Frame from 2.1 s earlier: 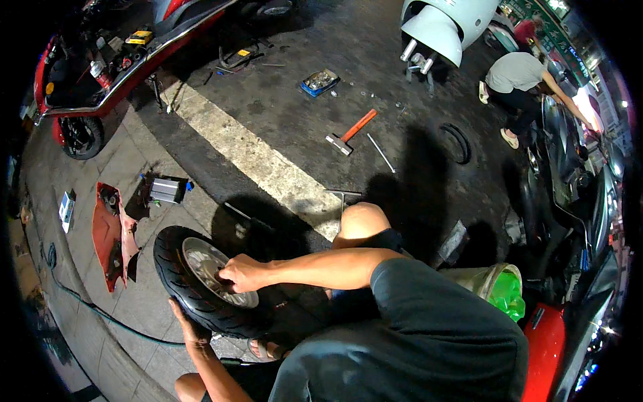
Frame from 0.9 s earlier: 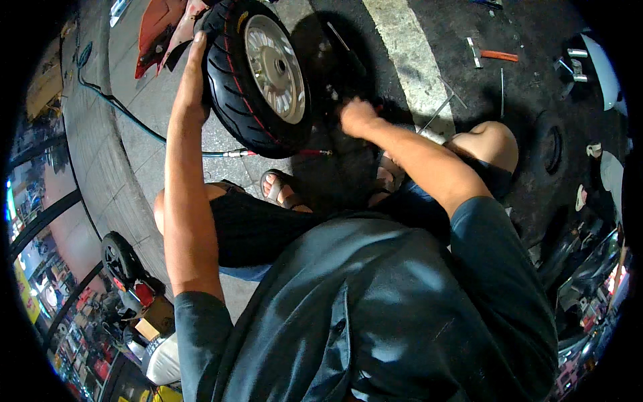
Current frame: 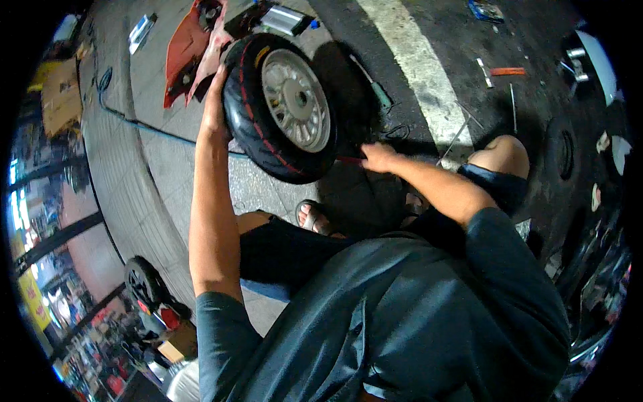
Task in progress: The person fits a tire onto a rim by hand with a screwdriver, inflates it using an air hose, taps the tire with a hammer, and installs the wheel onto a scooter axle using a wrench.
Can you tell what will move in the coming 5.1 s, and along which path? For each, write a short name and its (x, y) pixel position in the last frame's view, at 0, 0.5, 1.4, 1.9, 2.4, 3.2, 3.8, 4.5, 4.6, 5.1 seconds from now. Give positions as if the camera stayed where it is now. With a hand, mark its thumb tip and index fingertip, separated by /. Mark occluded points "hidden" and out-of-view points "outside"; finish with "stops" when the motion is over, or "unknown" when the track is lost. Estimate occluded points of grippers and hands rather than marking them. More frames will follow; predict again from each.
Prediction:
scooter wheel with black tire and silver rim: (281, 108) (284, 105) (290, 105) (307, 109) (315, 113) (316, 111) (315, 111) (312, 111) stops
blue air hose with red nozzle end: (344, 159) (319, 179) (359, 100) (349, 170) (349, 180) (342, 184) (339, 184) (329, 184) stops
left hand: (221, 64)/(247, 60) (247, 52)/(276, 58) (238, 60)/(265, 60) (269, 79)/(292, 89) (277, 92)/(296, 98) (271, 99)/(293, 104) (274, 100)/(295, 102) (270, 99)/(290, 102) (271, 99)/(290, 102) (267, 103)/(285, 108)
right hand: (362, 163)/(365, 152) (352, 185)/(350, 179) (447, 66)/(414, 61) (330, 110)/(324, 121) (332, 118)/(319, 131) (328, 126)/(317, 135) (326, 127)/(316, 139) (320, 127)/(306, 133) stops

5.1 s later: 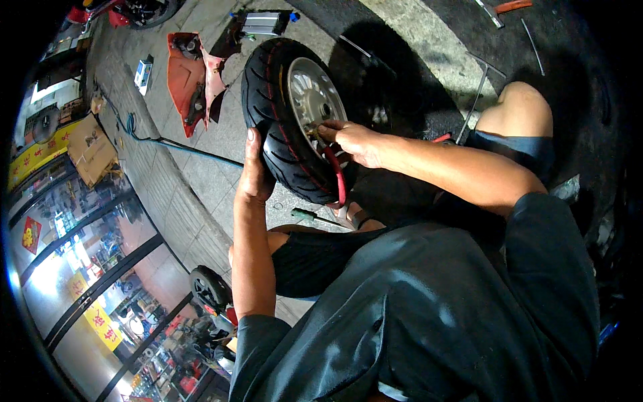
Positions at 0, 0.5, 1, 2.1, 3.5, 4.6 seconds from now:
scooter wheel with black tire and silver rim: (296, 120) (297, 118) (297, 119) (295, 117) (292, 148) (283, 85)
blue air hose with red nozzle end: (341, 179) (336, 179) (336, 179) (336, 179) (377, 160) (384, 175)
left hand: (249, 128)/(277, 119) (248, 127)/(275, 117) (245, 127)/(274, 117) (245, 125)/(272, 114) (239, 192)/(271, 164) (253, 42)/(226, 39)
right hand: (317, 128)/(310, 134) (314, 130)/(311, 139) (316, 130)/(310, 135) (312, 126)/(304, 133) (322, 129)/(326, 143) (363, 127)/(360, 141)

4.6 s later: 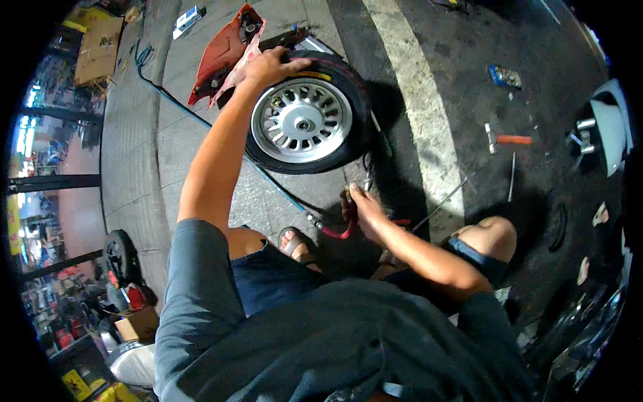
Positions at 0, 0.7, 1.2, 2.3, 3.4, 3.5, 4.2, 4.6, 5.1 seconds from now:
scooter wheel with black tire and silver rim: (304, 116) (359, 169) (346, 171) stops
blue air hose with red nozzle end: (347, 231) (344, 243) (363, 199) (387, 198) (384, 215) (385, 215) (390, 226) (388, 227) (384, 230)
left hand: (310, 66)/(287, 47) (406, 212)/(410, 203) (351, 212)/(342, 209) (378, 224)/(369, 239) (380, 213)/(376, 227) (380, 212)/(376, 223) (367, 160)/(383, 174) (380, 157)/(387, 177) (383, 166)/(381, 184)
right hand: (350, 184)/(340, 194) (362, 206)/(358, 211) (379, 160)/(367, 167) (402, 132)/(388, 138) (389, 165)/(377, 174) (387, 165)/(377, 176) (385, 177)/(385, 170) (382, 176)/(384, 168) (381, 181)/(385, 168)

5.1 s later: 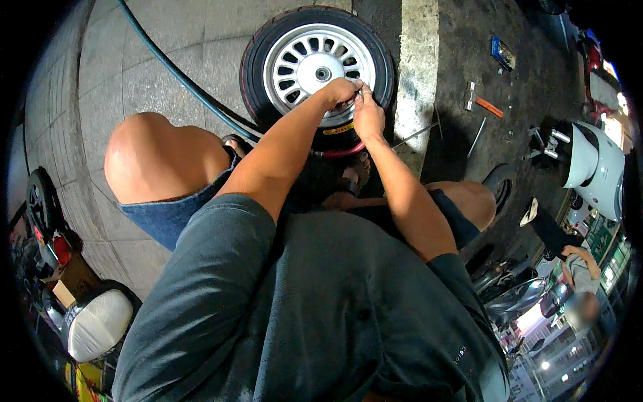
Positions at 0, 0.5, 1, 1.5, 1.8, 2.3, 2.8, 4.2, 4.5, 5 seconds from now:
left hand: (363, 82)/(354, 100) (359, 82)/(355, 101) (356, 93)/(356, 95) (356, 92)/(355, 92) (356, 93)/(355, 93) (361, 91)/(359, 100) stops
right hand: (358, 98)/(365, 84) (360, 97)/(368, 86) (368, 95)/(365, 91) (372, 95)/(367, 99) (370, 95)/(363, 97) (365, 96)/(364, 93) (359, 98)/(360, 90) stops

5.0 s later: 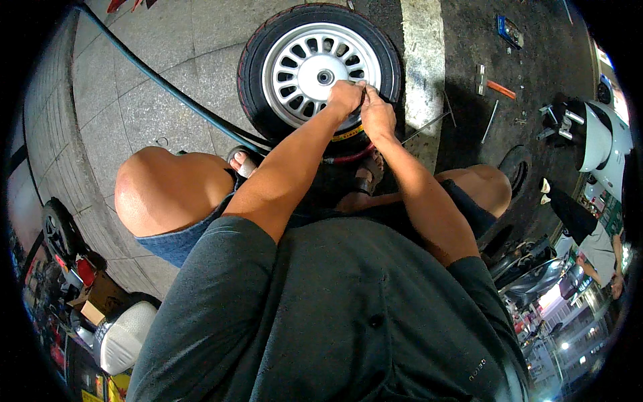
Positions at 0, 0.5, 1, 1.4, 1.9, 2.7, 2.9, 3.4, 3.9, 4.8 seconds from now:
scooter wheel with black tire and silver rim: (321, 77) (321, 77) (321, 77) (321, 77) (321, 77) (321, 77) (317, 75) (299, 70) outside outside
blue air hose with red nozzle end: (358, 156) (357, 156) (357, 156) (356, 157) (360, 157) (151, 59) (180, 104) (212, 123) stops
left hand: (362, 82)/(354, 92) (361, 82)/(354, 92) (362, 82)/(353, 93) (362, 82)/(352, 92) (362, 83)/(355, 90) (159, 63)/(160, 74) (169, 86)/(161, 91) (201, 12)/(216, 21) unknown
right hand: (365, 96)/(366, 87) (364, 96)/(366, 88) (363, 97)/(366, 88) (363, 96)/(365, 89) (367, 92)/(365, 87) (385, 54)/(398, 52) (377, 64)/(392, 66) (352, 68)/(391, 35) outside (325, 112)/(326, 94)

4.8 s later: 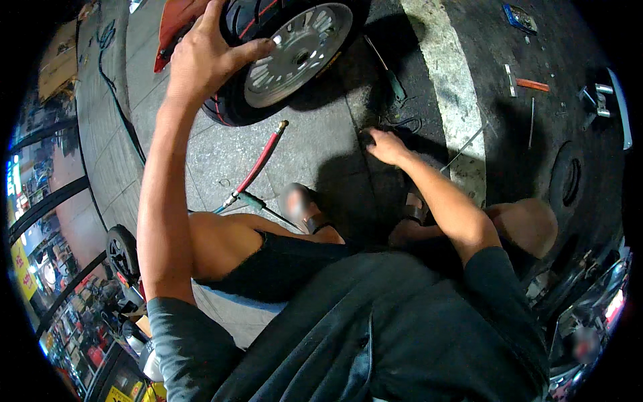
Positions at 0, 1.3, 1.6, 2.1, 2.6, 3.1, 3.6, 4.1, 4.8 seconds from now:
scooter wheel with black tire and silver rim: (284, 55) (284, 54) (277, 41) (270, 44) (271, 45) (267, 48) (262, 54) (309, 51) (336, 90)
left hand: (272, 43)/outside (281, 26)/outside (262, 27)/(215, 2) (259, 34)/(207, 13) (262, 36)/(211, 11) (256, 40)/(205, 17) (255, 39)/(214, 15) (345, 49)/outside (336, 22)/(342, 35)
right hand: (369, 146)/(369, 129) (348, 149)/(342, 143) (338, 75)/(333, 65) (305, 47)/(316, 26) (309, 46)/(319, 24) (304, 69)/(308, 40) (327, 58)/(325, 49) outside (403, 96)/(406, 61)

